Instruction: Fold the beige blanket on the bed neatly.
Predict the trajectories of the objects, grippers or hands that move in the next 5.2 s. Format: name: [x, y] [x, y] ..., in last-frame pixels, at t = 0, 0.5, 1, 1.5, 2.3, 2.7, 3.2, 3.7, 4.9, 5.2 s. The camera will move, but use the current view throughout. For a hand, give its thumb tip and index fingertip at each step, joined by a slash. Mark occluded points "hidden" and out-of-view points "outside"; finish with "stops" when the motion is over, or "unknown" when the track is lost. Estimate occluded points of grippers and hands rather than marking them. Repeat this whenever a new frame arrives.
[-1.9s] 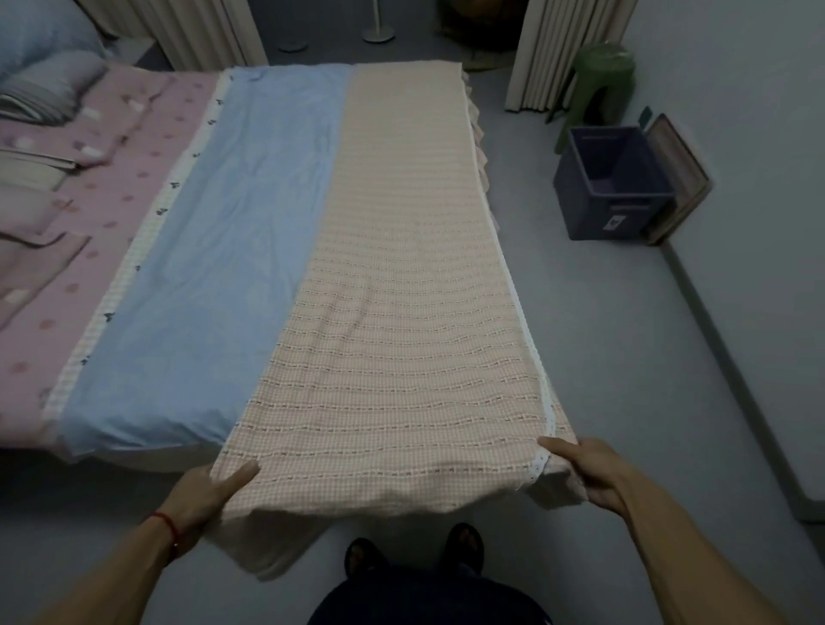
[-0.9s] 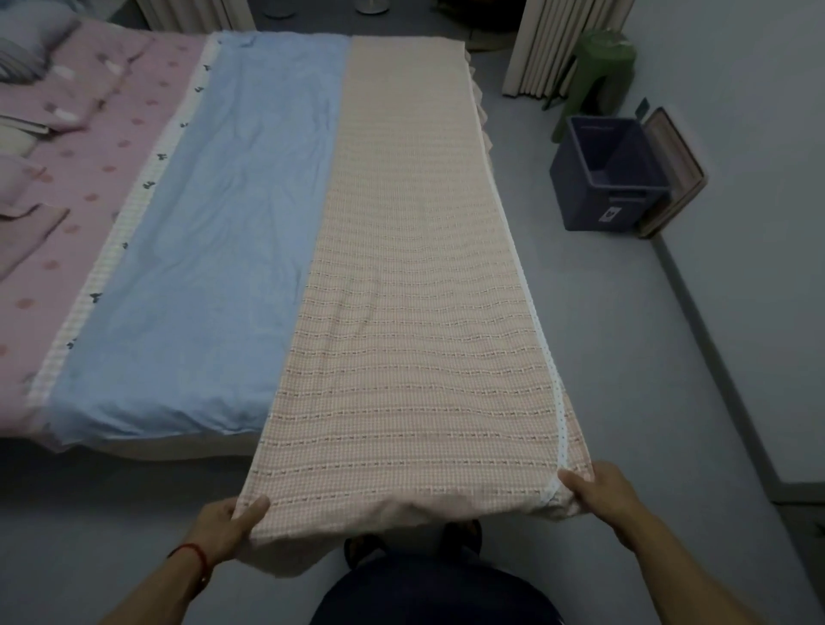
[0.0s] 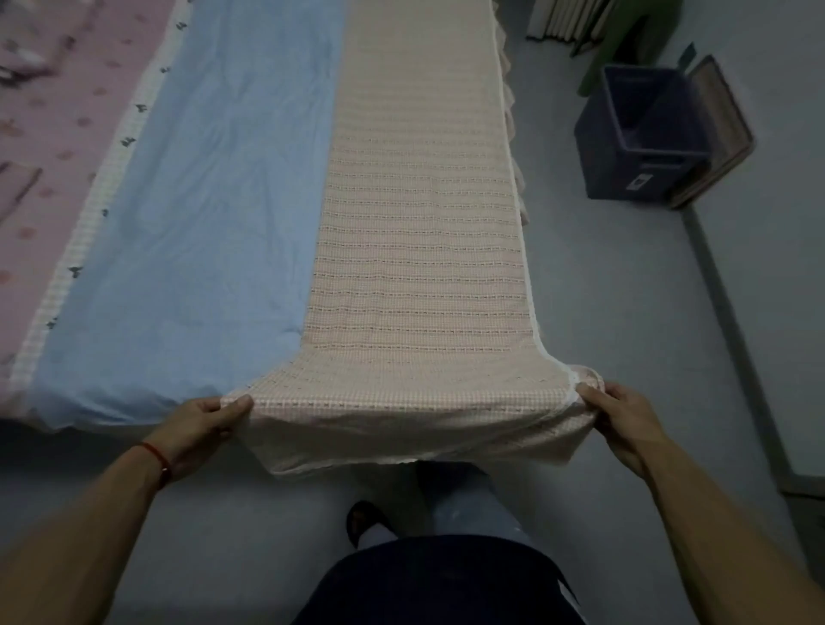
beige checked blanket: [419, 245] [429, 213] [420, 251] [424, 260] [421, 262] [422, 257] [424, 242] [424, 165] stops
left hand: [249, 405]/[262, 409] [278, 295]/[287, 309] [319, 269]/[313, 276] [307, 277]/[314, 290] [326, 318]/[313, 297] [311, 319]/[300, 340] [305, 303]/[297, 305] [296, 202]/[303, 203] [354, 200]/[346, 182] [368, 205]/[361, 187]
right hand: [575, 385]/[576, 388] [566, 302]/[556, 295] [515, 271]/[518, 264] [517, 270]/[525, 266] [503, 311]/[519, 294] [516, 322]/[538, 331] [533, 315]/[541, 322] [541, 212]/[531, 198] [472, 199]/[482, 180] [463, 207]/[478, 190]

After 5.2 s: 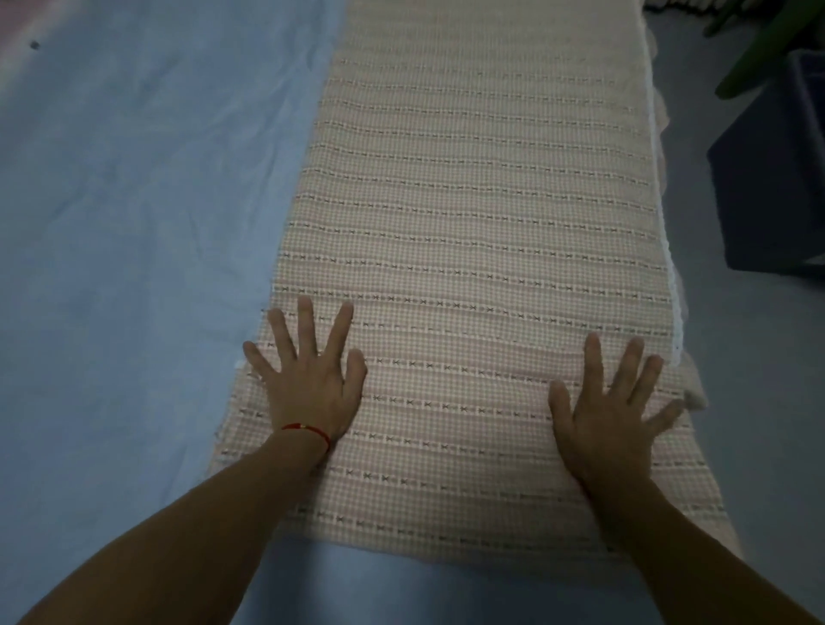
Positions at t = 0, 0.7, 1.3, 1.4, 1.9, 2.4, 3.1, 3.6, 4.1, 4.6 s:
beige checked blanket: [480, 277] [480, 277] [480, 277] [480, 277] [480, 277] [514, 241] [539, 89] [526, 112] [532, 109] [550, 52]
left hand: [352, 354]/[342, 310] [351, 353]/[339, 311] [351, 351]/[338, 307] [352, 351]/[337, 307] [368, 425]/[316, 437] [456, 503]/[427, 529] [526, 90]/[494, 110] [544, 294]/[518, 326] [545, 287]/[536, 309] [489, 222]/[458, 230]
right hand: [562, 384]/[598, 342] [559, 388]/[585, 322] [470, 349]/[443, 307] [470, 349]/[442, 308] [478, 354]/[443, 312] [519, 353]/[468, 322] [552, 133]/[564, 172] [591, 170]/[562, 185] [580, 195]/[539, 147] [549, 181]/[504, 182]

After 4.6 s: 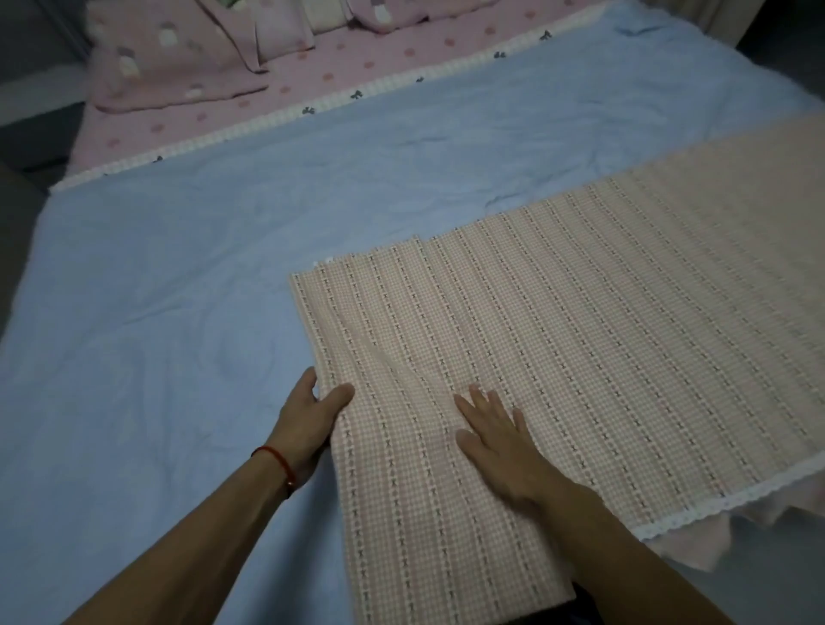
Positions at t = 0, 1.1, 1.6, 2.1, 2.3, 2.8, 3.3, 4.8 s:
beige checked blanket: [574, 361] [754, 302] [697, 289] [697, 289] [697, 289] [747, 298] outside [772, 301]
left hand: [352, 387]/[348, 371] [584, 322]/[579, 289] [559, 254]/[532, 225] [553, 257]/[528, 227] [538, 273]/[521, 248] [537, 344]/[517, 349] [745, 212]/[735, 210] [698, 210]/[669, 182]
right hand: [458, 429]/[458, 393] [698, 403]/[702, 397] [600, 349]/[606, 311] [601, 345]/[605, 309] [600, 348]/[607, 307] [649, 341]/[625, 310] [784, 310]/[748, 317] [765, 288]/[764, 253]

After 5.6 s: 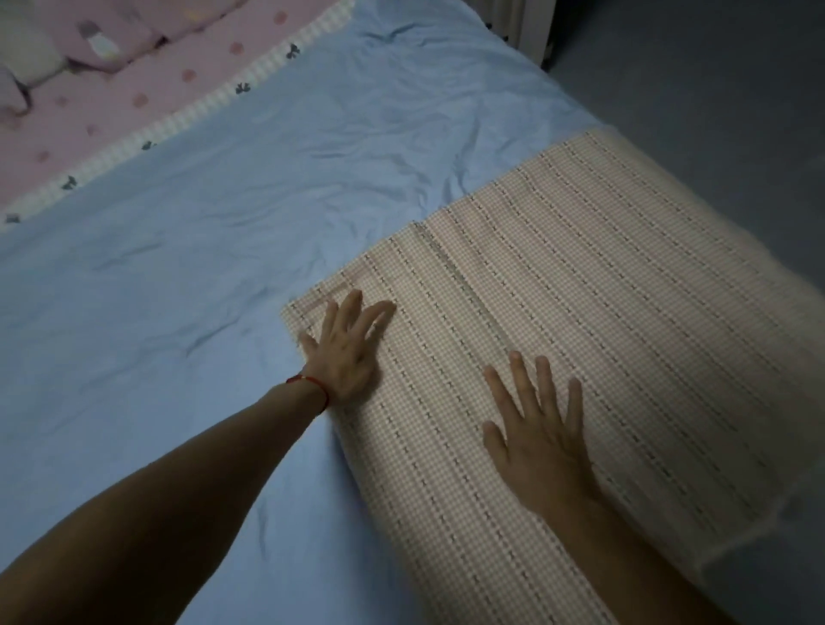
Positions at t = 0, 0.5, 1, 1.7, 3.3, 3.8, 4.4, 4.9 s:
beige checked blanket: [567, 374] [567, 374] [635, 303] hidden hidden [284, 289] [369, 389] [303, 311]
left hand: [379, 350]/[392, 305] [340, 363]/[386, 345] [433, 181]/[451, 185] unknown
right hand: [490, 425]/[499, 369] [425, 569]/[411, 538] outside unknown

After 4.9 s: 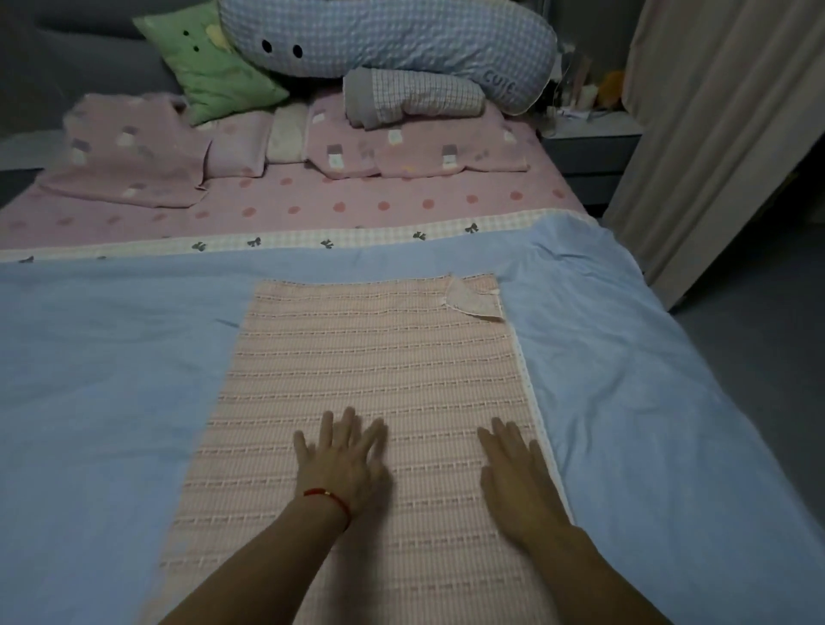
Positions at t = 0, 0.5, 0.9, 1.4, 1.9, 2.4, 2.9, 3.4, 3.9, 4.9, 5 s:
beige checked blanket: [380, 457] [380, 457] [380, 457] [380, 457] [380, 457] [400, 519] [393, 592] [392, 597] [398, 572] outside outside
left hand: [381, 444]/[377, 406] [410, 398]/[400, 371] [411, 396]/[401, 369] [413, 393]/[404, 363] outside outside outside outside outside outside outside
right hand: [487, 461]/[485, 421] [453, 391]/[452, 373] [476, 313]/[469, 293] [444, 476]/[458, 430] outside/[525, 617] outside outside outside outside outside outside

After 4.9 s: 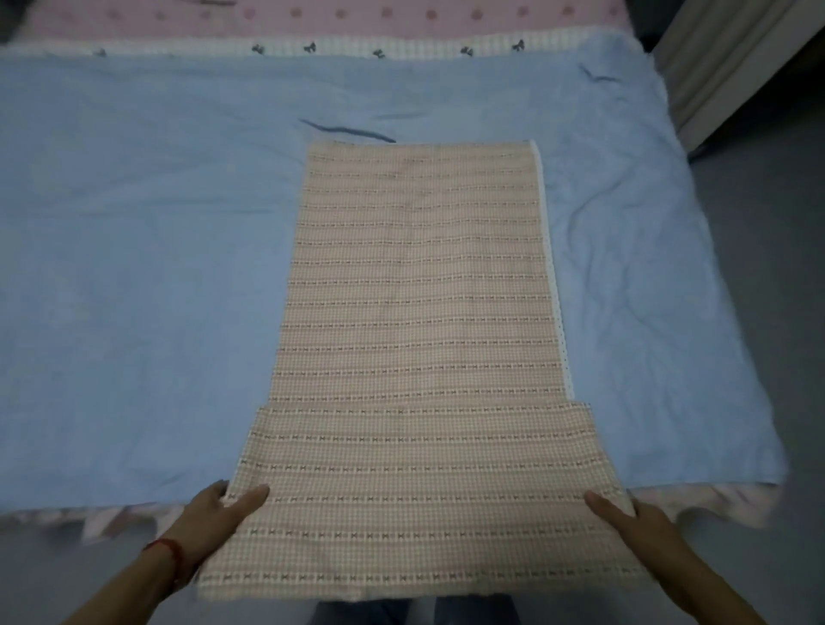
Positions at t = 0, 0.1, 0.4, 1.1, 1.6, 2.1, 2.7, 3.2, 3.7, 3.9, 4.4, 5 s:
beige checked blanket: [423, 380] [421, 377] [424, 297] [429, 283] [429, 283] [428, 285] [426, 304] [411, 373] [417, 283] stops
left hand: [273, 487]/[257, 494] [257, 475]/[242, 448] [259, 357]/[251, 363] [276, 320]/[276, 338] [288, 321]/[280, 329] [294, 267]/[289, 272] [291, 347]/[291, 364] [252, 454]/[235, 448] [248, 247]/[258, 269] [284, 261]/[275, 288] [422, 279]/[417, 248] [434, 266]/[427, 236]
right hand: [581, 487]/[593, 494] [592, 482]/[614, 476] [613, 350]/[604, 347] [556, 312]/[561, 320] [545, 294]/[567, 290] [539, 254]/[549, 262] [555, 348]/[560, 369] [585, 442]/[599, 421] [576, 219]/[556, 244] [527, 239]/[538, 261] [517, 269]/[548, 285] [530, 268]/[540, 292]

